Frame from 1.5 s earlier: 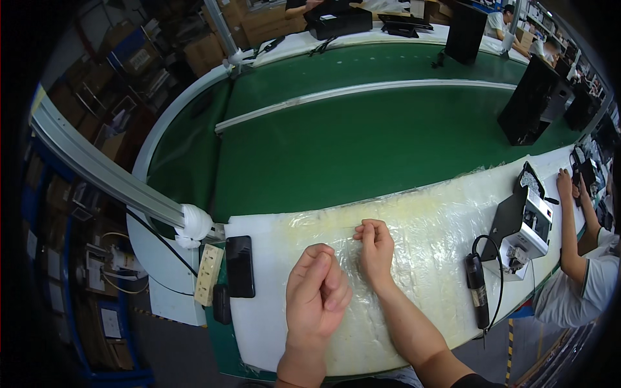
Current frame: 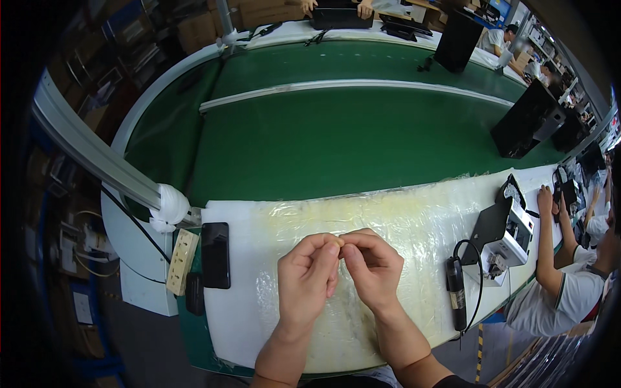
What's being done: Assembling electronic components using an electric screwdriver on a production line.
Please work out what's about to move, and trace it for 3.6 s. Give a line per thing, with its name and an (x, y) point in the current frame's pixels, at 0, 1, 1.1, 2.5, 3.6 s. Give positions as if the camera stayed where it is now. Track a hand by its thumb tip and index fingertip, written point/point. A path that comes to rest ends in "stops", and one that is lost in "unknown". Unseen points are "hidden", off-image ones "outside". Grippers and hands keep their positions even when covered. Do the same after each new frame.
right hand: (342, 249)/(340, 238) (347, 249)/(348, 243) (347, 249)/(348, 243) (362, 237)/(354, 237) (377, 221)/(364, 219)

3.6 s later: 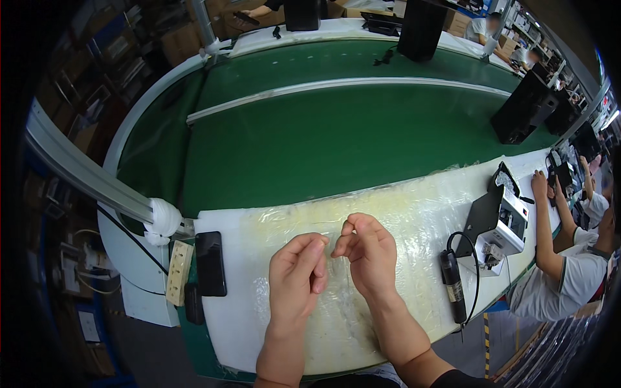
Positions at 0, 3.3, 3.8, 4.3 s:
right hand: (362, 220)/(348, 219) (314, 226)/(312, 222) stops

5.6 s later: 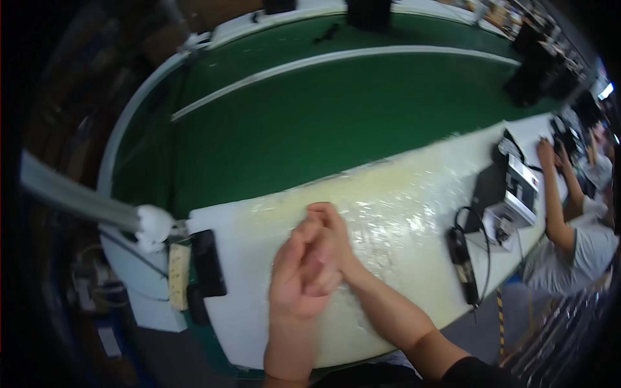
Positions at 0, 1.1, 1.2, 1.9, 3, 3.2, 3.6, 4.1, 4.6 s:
small round silver magnet: hidden hidden hidden hidden (476, 191) (482, 209) (488, 222) stops
left hand: (294, 228)/(306, 240) (367, 212)/(364, 207) (418, 202)/(417, 196) (464, 200)/(463, 195) (474, 195)/(477, 186) (481, 212)/(484, 204) (485, 222)/(489, 219) stops
right hand: (310, 214)/(308, 210) (309, 214)/(303, 211) (295, 215)/(291, 214) (290, 218)/(289, 218) (278, 233)/(281, 233) (277, 233)/(281, 233) (284, 229)/(286, 229) stops

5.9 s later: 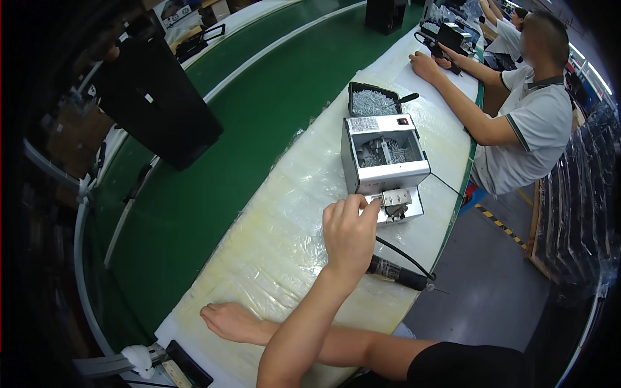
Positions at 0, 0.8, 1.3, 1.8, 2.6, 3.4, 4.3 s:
left hand: (377, 210)/(377, 203) (375, 206)/(374, 201) (373, 207)/(371, 201) (369, 214)/(367, 205) (351, 217)/(354, 205) (249, 254)/(265, 269) (245, 249)/(246, 240)

